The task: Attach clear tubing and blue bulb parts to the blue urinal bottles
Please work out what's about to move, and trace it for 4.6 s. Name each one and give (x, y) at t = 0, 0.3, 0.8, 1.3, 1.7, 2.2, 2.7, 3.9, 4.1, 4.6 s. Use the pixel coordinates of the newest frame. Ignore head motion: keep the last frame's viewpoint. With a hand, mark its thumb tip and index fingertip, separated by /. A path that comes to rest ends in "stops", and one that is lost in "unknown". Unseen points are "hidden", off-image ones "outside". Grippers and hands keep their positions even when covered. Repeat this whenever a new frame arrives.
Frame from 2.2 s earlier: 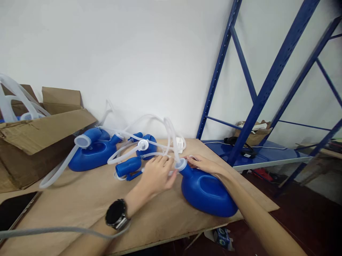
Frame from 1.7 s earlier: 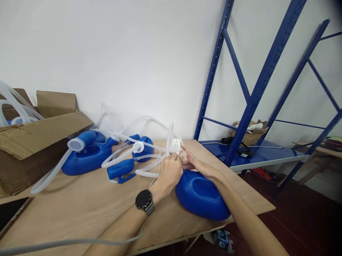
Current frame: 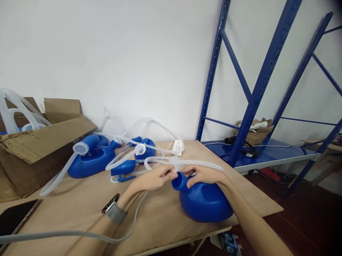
large blue urinal bottle: (205, 199) (207, 197) (214, 177) (214, 174) (214, 171) stops
clear corrugated tube with cap: (182, 162) (182, 162) (191, 153) (190, 161) (188, 170) (189, 173) (191, 173) (191, 169) stops
blue bulb receiver with handle: (123, 169) (123, 169) (123, 169) (128, 170) (128, 169) (130, 173) (131, 174) (125, 174) (128, 175) (119, 179)
right hand: (185, 188)/(175, 178) (188, 185)/(178, 172) (198, 162)/(198, 159) unknown

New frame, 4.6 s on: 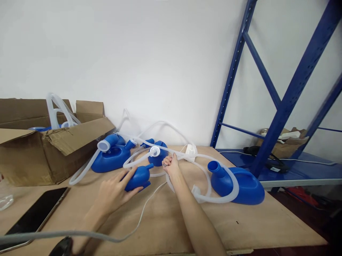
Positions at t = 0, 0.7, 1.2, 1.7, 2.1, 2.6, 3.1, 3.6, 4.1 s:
large blue urinal bottle: (237, 184) (237, 184) (237, 184) (237, 184) (237, 184) (223, 169) (217, 164) stops
clear corrugated tube with cap: (207, 179) (196, 188) (194, 184) (174, 186) (182, 190) (184, 192) (184, 192) (186, 187) (177, 178)
blue bulb receiver with handle: (138, 178) (101, 185) (97, 188) stops
smaller white plastic ring: hidden (132, 175) (132, 175) hidden hidden hidden hidden (137, 183) (140, 186)
translucent lid with strap: hidden (132, 176) hidden hidden hidden hidden hidden hidden (140, 186)
left hand: (138, 182)/(136, 166) (103, 181)/(102, 174) (125, 186)/(129, 173) (140, 180)/(139, 178) (142, 181)/(142, 171) (143, 183)/(144, 182) (136, 179)/(135, 175) (139, 181)/(137, 179) (142, 183)/(142, 177)
right hand: (167, 149)/(163, 150) (200, 215)/(192, 187) (214, 194)/(218, 188) (195, 196)/(196, 183) (208, 209)/(202, 185) (215, 173)/(219, 160) (171, 182)/(167, 172) (157, 199)/(153, 175) (157, 189)/(147, 178)

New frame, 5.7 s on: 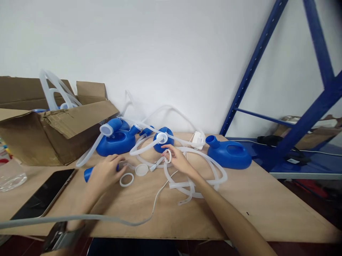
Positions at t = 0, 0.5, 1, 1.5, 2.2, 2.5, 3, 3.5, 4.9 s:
blue bulb receiver with handle: (99, 171) (113, 152) (173, 105) (171, 110) (178, 117) (177, 122) (151, 106) (153, 117) (166, 119)
smaller white plastic ring: (167, 156) (185, 124) (183, 116) (193, 113) (194, 112) (190, 114) (165, 90) (169, 110) (188, 111)
translucent lid with strap: (142, 169) (142, 169) (142, 169) (142, 169) (142, 169) (142, 169) (142, 169) (141, 168) (190, 110)
left hand: (127, 164)/(127, 159) (119, 153)/(116, 136) (163, 123)/(147, 104) (164, 126)/(147, 117) (174, 133)/(180, 109) (176, 138)/(185, 109) (156, 120)/(151, 88) (156, 127)/(152, 106) (169, 132)/(175, 110)
right hand: (163, 153)/(163, 149) (180, 118)/(179, 117) (178, 115)/(173, 108) (193, 106)/(180, 115) (196, 108)/(183, 101) (193, 107)/(179, 105) (190, 106)/(177, 105) (140, 178)/(132, 174) (186, 117)/(187, 97)

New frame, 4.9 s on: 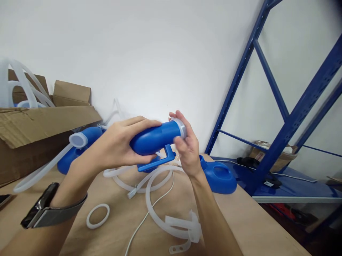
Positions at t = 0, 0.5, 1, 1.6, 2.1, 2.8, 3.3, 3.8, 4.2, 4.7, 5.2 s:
clear corrugated tube with cap: (171, 203) (171, 203) (171, 203) (171, 203) (171, 203) (171, 203) (171, 203) (178, 204) (180, 205) (183, 198) (178, 197)
blue bulb receiver with handle: (155, 139) (165, 134) (144, 118) (148, 117) (149, 123) (144, 115) (128, 112) (143, 162) (156, 150) (132, 109) (137, 110)
smaller white plastic ring: (179, 129) (184, 123) (165, 104) (168, 103) (168, 111) (160, 101) (144, 105) (163, 165) (177, 146) (112, 93) (118, 95)
translucent lid with strap: (182, 128) (185, 123) (168, 102) (170, 101) (170, 109) (160, 99) (144, 105) (161, 165) (176, 146) (111, 94) (116, 94)
left hand: (156, 151)/(165, 126) (163, 144)/(174, 131) (149, 131)/(151, 102) (154, 133)/(152, 100) (157, 137)/(157, 108) (151, 128)/(147, 100) (136, 123)/(131, 102) (147, 172)/(152, 154) (159, 158)/(164, 133) (148, 119)/(140, 105) (158, 126)/(120, 98)
right hand: (177, 135)/(179, 113) (182, 129)/(182, 107) (179, 134)/(176, 125) (174, 134)/(180, 129) (173, 134)/(171, 130) (164, 138)/(163, 121) (123, 216)/(120, 198) (143, 201)/(137, 198) (190, 171)/(184, 165) (180, 135)/(165, 135) (160, 145)/(153, 132)

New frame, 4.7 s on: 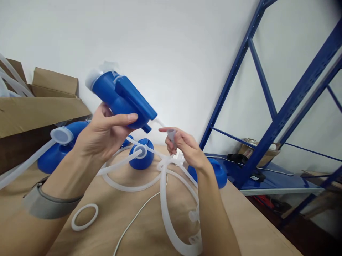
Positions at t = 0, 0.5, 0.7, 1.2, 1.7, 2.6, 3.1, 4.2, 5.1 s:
clear corrugated tube with cap: (176, 196) (171, 195) (171, 195) (170, 196) (172, 194) (178, 190) (173, 192) (171, 192) (168, 192)
blue bulb receiver with handle: (122, 100) (128, 101) (133, 109) (133, 124) (143, 131) (110, 101) (114, 105) (119, 109) (116, 105)
smaller white plastic ring: (96, 79) (104, 81) (112, 91) (108, 115) (120, 124) (71, 92) (76, 95) (87, 99) (81, 95)
translucent lid with strap: (93, 77) (100, 78) (108, 88) (105, 115) (116, 123) (67, 91) (72, 93) (83, 98) (76, 94)
left hand: (140, 112)/(131, 96) (151, 120)/(107, 86) (147, 120)/(110, 95) (133, 144)/(129, 107) (149, 147)/(140, 114) (118, 108)/(94, 84) (124, 112)/(99, 87) (132, 116)/(105, 93) (126, 113)/(103, 90)
right hand: (174, 131)/(159, 131) (154, 141)/(147, 128) (149, 142)/(149, 133) (160, 142)/(158, 148) unknown

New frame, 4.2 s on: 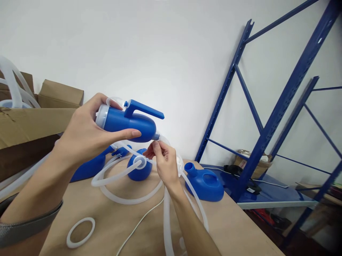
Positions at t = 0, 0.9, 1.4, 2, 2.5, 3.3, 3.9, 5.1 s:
smaller white plastic ring: (104, 117) (99, 114) (98, 116) (97, 117) (98, 117) (110, 109) (97, 111) (100, 113)
translucent lid with strap: (100, 116) (95, 112) (94, 115) (93, 115) (95, 117) (107, 108) (93, 110) (97, 112)
left hand: (139, 131)/(117, 111) (134, 128)/(115, 108) (133, 130)/(115, 111) (129, 130)/(115, 112) (130, 134)/(116, 112) (132, 125)/(120, 101) (165, 145)/(163, 147) (159, 144)/(150, 157)
right hand: (154, 138)/(147, 152) (155, 139)/(147, 145) (148, 142)/(143, 153) (147, 144)/(145, 153) (148, 146)/(146, 156) (164, 151)/(152, 150) (164, 135)/(158, 130) (160, 137)/(156, 137)

